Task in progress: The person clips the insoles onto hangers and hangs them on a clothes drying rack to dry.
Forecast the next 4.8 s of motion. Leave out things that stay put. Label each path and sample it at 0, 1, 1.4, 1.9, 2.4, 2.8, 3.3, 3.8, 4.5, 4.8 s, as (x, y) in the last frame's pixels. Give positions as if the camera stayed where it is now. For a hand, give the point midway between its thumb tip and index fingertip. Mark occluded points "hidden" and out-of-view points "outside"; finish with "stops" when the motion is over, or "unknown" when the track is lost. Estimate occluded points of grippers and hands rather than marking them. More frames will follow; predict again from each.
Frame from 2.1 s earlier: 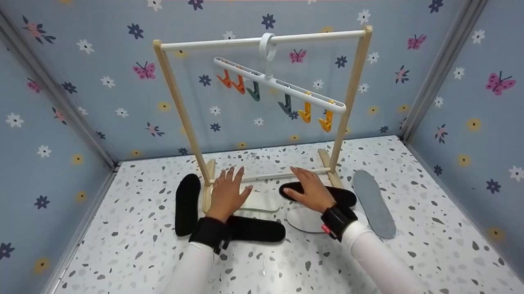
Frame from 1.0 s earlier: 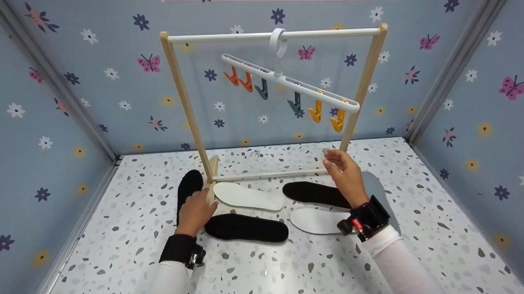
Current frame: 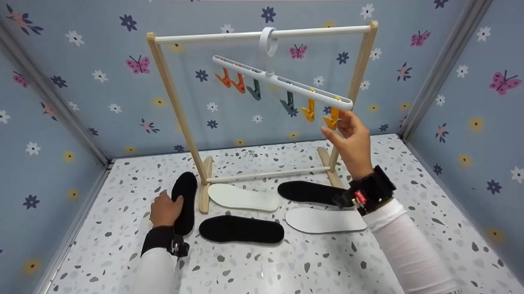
black insole: (184, 203) (185, 201) (184, 202) (170, 188) (200, 187) (233, 189) (267, 189) (293, 190) (306, 188) (310, 184)
left hand: (167, 191) (173, 199) (168, 193) (152, 183) (182, 181) (215, 182) (249, 181) (274, 180) (288, 178) (292, 174)
right hand: (322, 115) (323, 107) (324, 109) (326, 108) (326, 108) (328, 106) (327, 107) (329, 104) stops

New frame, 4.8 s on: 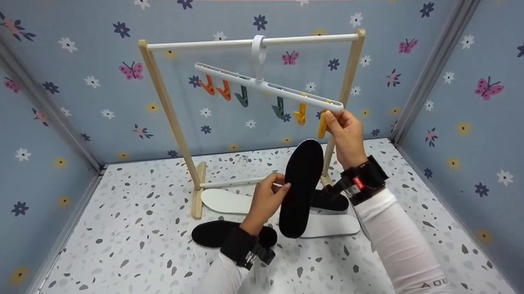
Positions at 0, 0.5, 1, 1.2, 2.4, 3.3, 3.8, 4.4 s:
black insole: (300, 189) (307, 186) (303, 188) (302, 187) (309, 183) (305, 166) stops
left hand: (284, 179) (289, 176) (291, 175) (291, 174) (294, 172) (284, 182) (248, 195) (209, 213)

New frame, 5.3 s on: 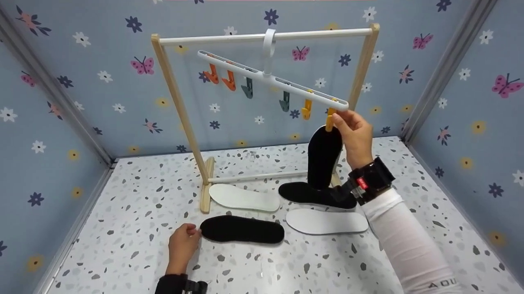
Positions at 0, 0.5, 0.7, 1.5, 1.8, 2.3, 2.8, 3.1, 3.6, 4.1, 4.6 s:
black insole: (242, 229) (242, 230) (242, 231) (246, 222) (245, 215) (242, 215) (226, 213) (217, 211) (221, 215) (222, 217) (232, 217)
left hand: (192, 224) (197, 225) (198, 226) (205, 209) (207, 198) (215, 194) (216, 194) (219, 197) (224, 204) (225, 213) (228, 217)
right hand: (328, 109) (334, 111) (337, 114) (325, 125) (316, 123) (304, 120) (306, 115) (303, 111) (305, 100) (304, 96) (306, 95)

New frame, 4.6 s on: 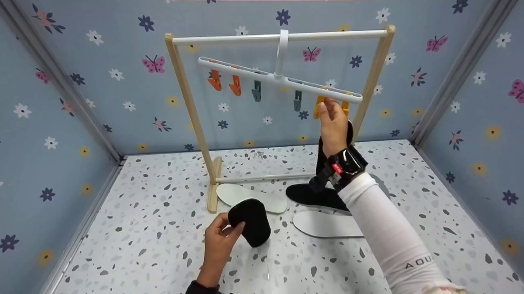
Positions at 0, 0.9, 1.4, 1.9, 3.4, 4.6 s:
black insole: (251, 221) (267, 212) (286, 204) (291, 201) (310, 184) (320, 174)
left hand: (236, 218) (252, 199) (271, 185) (277, 180) (295, 160) (303, 151)

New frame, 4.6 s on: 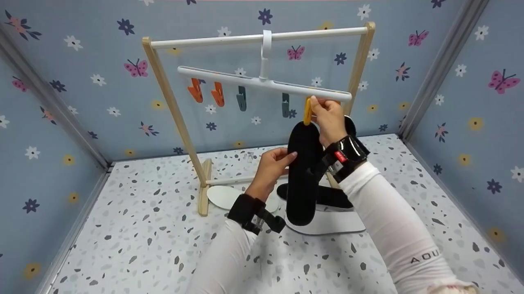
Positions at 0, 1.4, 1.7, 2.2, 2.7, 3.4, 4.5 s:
black insole: (303, 173) (305, 163) (291, 153) stops
left hand: (291, 150) (287, 155) (277, 161) (257, 171) (247, 178) (224, 190) (216, 205)
right hand: (306, 97) (305, 99) (304, 100) (299, 103) (299, 110) (307, 123) (309, 151)

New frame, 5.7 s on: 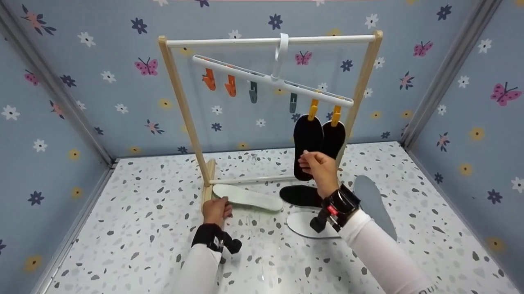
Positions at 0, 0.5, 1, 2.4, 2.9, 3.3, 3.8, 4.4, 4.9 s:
off-white insole: (248, 197) (243, 195) (243, 191) (239, 183) (246, 185) (247, 183) (256, 180) (263, 172) (270, 167)
left hand: (222, 195) (220, 196) (222, 188) (230, 182) (236, 183) (236, 181) (244, 176) (252, 164) (258, 155)
right hand: (297, 151) (297, 133) (297, 114) (294, 95) (291, 93) (288, 91) (288, 94) stops

